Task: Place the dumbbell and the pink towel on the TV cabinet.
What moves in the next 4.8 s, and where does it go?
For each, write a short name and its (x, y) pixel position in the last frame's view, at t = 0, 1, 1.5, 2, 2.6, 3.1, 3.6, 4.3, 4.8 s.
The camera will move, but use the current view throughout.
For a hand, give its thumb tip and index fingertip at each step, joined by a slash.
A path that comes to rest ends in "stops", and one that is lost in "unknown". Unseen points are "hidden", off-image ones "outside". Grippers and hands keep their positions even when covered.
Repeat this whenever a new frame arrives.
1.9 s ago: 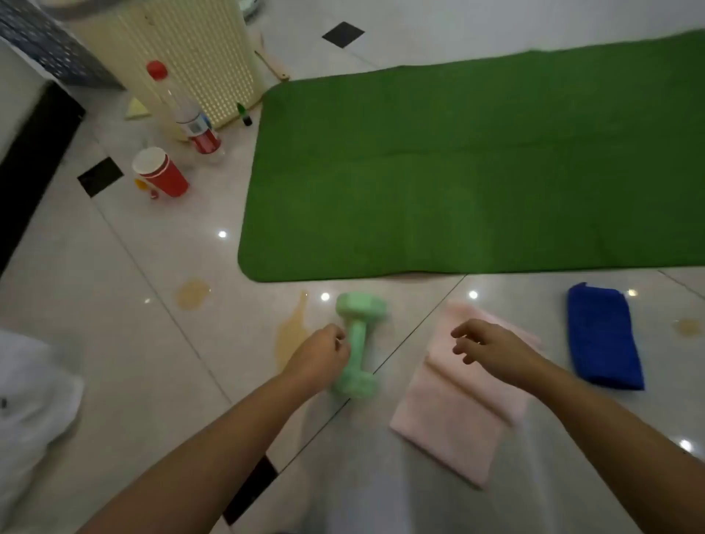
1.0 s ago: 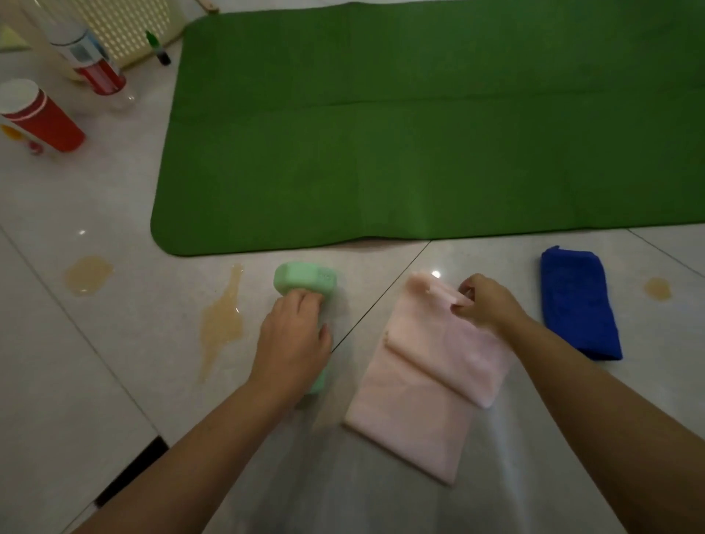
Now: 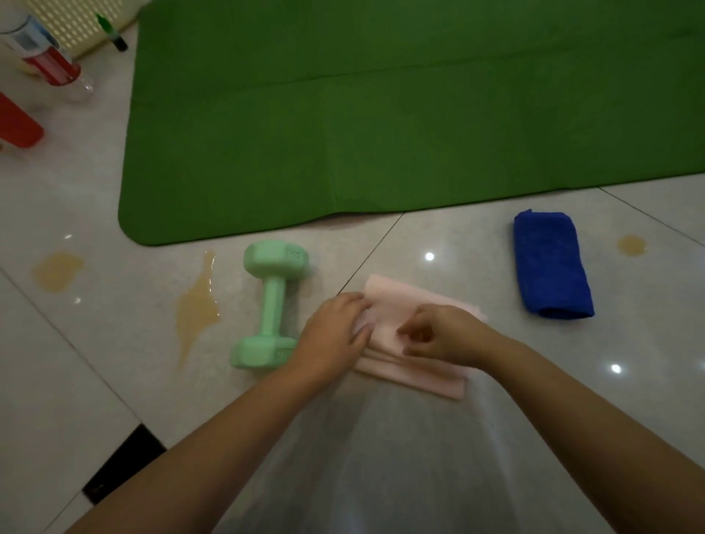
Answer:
light green dumbbell: (272, 306) (272, 306) (272, 306) (273, 305) (266, 321) hidden hidden hidden hidden
pink towel: (416, 336) (424, 312) (416, 319) (423, 323) (418, 311) hidden hidden hidden hidden
left hand: (374, 318)/(371, 297) (380, 301)/(382, 293) (348, 318)/(348, 302) (280, 309)/(267, 297) (281, 320)/(276, 314) unknown
right hand: (402, 345)/(394, 330) (443, 293)/(432, 285) (432, 311)/(430, 293) (426, 326)/(426, 312) (406, 308)/(423, 288) unknown

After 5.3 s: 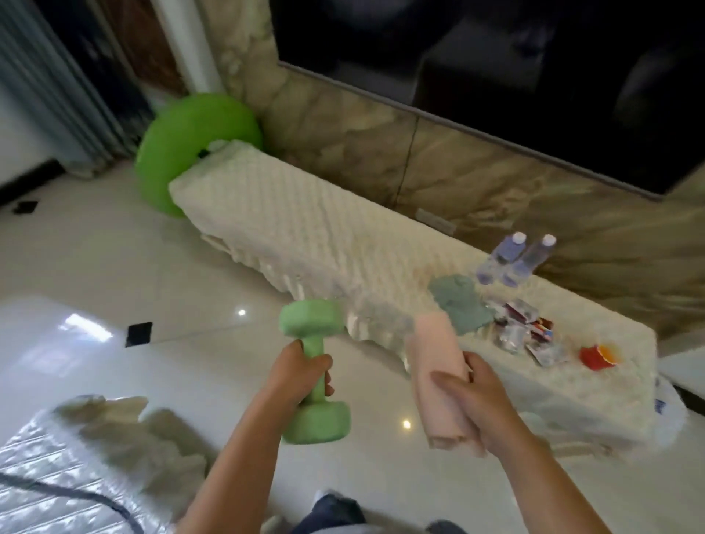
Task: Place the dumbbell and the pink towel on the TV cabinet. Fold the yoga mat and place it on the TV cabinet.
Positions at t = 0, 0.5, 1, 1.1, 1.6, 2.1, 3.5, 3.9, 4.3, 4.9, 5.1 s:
light green dumbbell: (315, 371) (246, 231) (202, 154) (197, 148) (230, 161) (252, 181) (246, 170) (246, 170) hidden hidden hidden
pink towel: (442, 379) (345, 213) (285, 142) (273, 141) (275, 169) (282, 189) (281, 194) (281, 194) hidden hidden hidden
left hand: (325, 363)/(325, 361) (253, 227)/(254, 225) (211, 156)/(210, 152) (205, 151)/(205, 147) (236, 162)/(235, 160) (257, 181)/(254, 182) (218, 149)/(219, 153) (229, 183)/(223, 184) (270, 268)/(262, 267) (417, 379)/(412, 384) (520, 477)/(516, 482)
right hand: (433, 373)/(444, 355) (340, 210)/(350, 208) (281, 142)/(295, 145) (271, 141)/(287, 145) (275, 170)/(288, 175) (283, 195)/(290, 195) (274, 203)/(277, 207) (164, 295)/(169, 294) (121, 396)/(124, 382) outside outside

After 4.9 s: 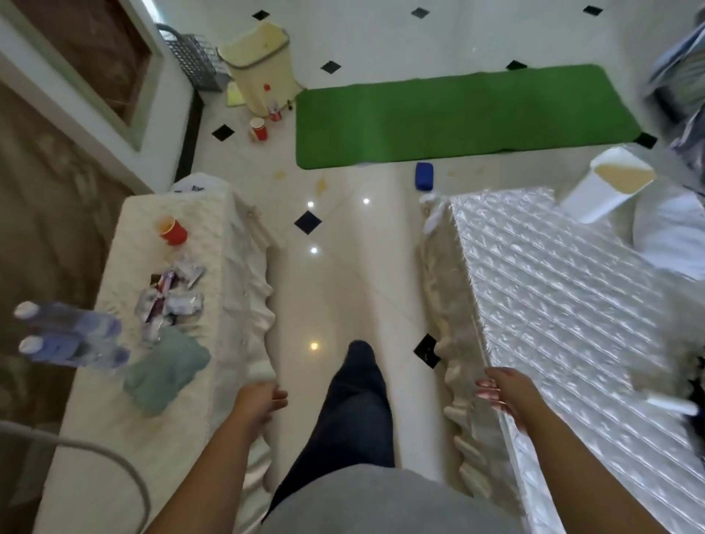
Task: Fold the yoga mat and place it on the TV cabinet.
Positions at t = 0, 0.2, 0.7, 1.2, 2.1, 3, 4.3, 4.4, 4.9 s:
green and blue yoga mat: (457, 116) (457, 116) (457, 116) (457, 116) (457, 116) (414, 114) (388, 129) (386, 130) (381, 133)
left hand: (275, 386)/(283, 387) (304, 269)/(309, 271) (328, 115)/(330, 119) (357, 78)/(361, 80) (366, 163)/(365, 149) (369, 99)/(365, 103) (352, 105)/(348, 95) (352, 108)/(347, 101) (341, 120)/(334, 115)
right hand: (490, 375)/(483, 376) (494, 322)/(490, 322) (455, 142)/(452, 146) (415, 77)/(412, 79) (386, 143)/(386, 141) (403, 108)/(403, 106) (379, 86)/(379, 79) (375, 98)/(375, 92) (371, 115)/(372, 106)

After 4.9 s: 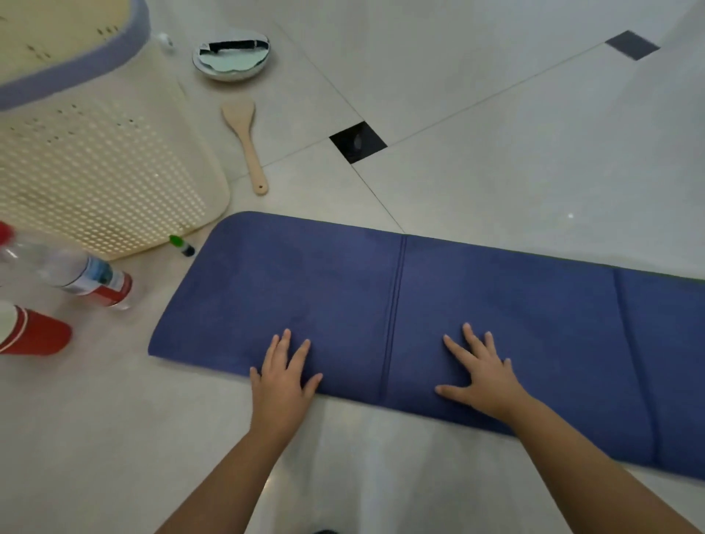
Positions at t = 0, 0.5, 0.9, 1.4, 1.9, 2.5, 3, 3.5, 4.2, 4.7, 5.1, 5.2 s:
green and blue yoga mat: (452, 328) (423, 316) outside outside outside hidden hidden hidden hidden hidden hidden hidden
left hand: (319, 369)/(304, 334) (304, 356)/(273, 350) (454, 346)/(439, 308) (467, 374)/(445, 333) (443, 343)/(434, 329) (266, 279)/(245, 258) (365, 303)/(349, 263) (495, 235)/(488, 277) (533, 251)/(469, 226) (436, 192)/(384, 149) (256, 177)/(169, 141) (249, 197)/(161, 174)
right hand: (435, 383)/(447, 330) (421, 374)/(420, 324) (503, 352)/(509, 332) (612, 454)/(633, 420) (570, 463)/(621, 406) (441, 427)/(458, 367) (538, 341)/(544, 307) outside (531, 222)/(520, 170) (481, 385)/(500, 319) (401, 319)/(369, 283) (393, 324)/(360, 292)

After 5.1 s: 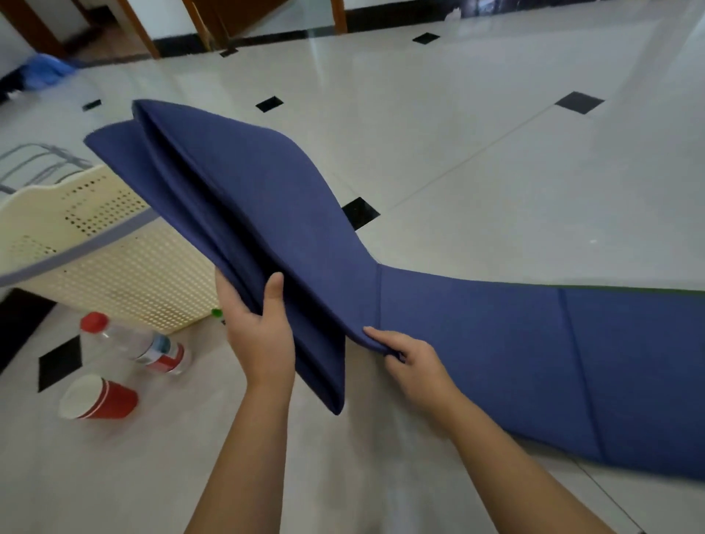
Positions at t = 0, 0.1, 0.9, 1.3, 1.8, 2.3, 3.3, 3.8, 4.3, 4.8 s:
green and blue yoga mat: (374, 303) (363, 318) (436, 345) (573, 381) (548, 383) (544, 380) (549, 366) (449, 268) (321, 287) (292, 303)
left hand: (271, 269)/(219, 254) (268, 281)/(214, 273) (363, 310)/(325, 265) (477, 459)/(515, 408) (402, 395)/(373, 371) (402, 414)/(382, 373) (543, 448)/(514, 367) (505, 325)/(413, 257) (319, 274)/(239, 245) (289, 289)/(204, 272)
right hand: (390, 356)/(362, 330) (385, 361)/(357, 337) (403, 389)/(395, 348) (638, 426)/(654, 409) (570, 399)/(612, 378) (573, 417)/(612, 397) (632, 399)/(649, 397) (528, 235)/(488, 228) (374, 276)/(382, 306) (332, 346)/(302, 280)

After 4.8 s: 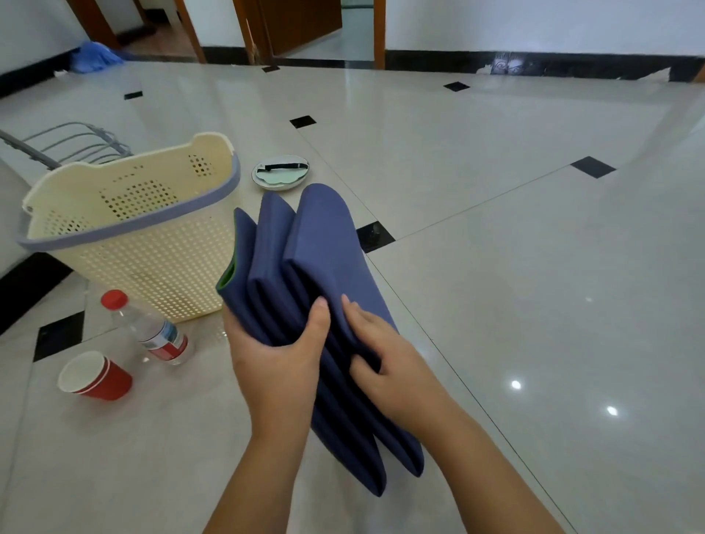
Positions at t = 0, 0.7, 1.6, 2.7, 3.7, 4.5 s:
green and blue yoga mat: (325, 308) (469, 297) (418, 379) (416, 410) (410, 419) (402, 470)
left hand: (329, 294)/(253, 267) (391, 332)/(376, 303) (331, 398)/(311, 371) (372, 393)/(342, 345) (336, 409)/(309, 370) (303, 431)/(297, 443)
right hand: (353, 355)/(334, 288) (439, 372)/(413, 328) (496, 415)/(510, 382) (479, 409)/(503, 366) (480, 436)/(506, 395) (498, 508)/(522, 480)

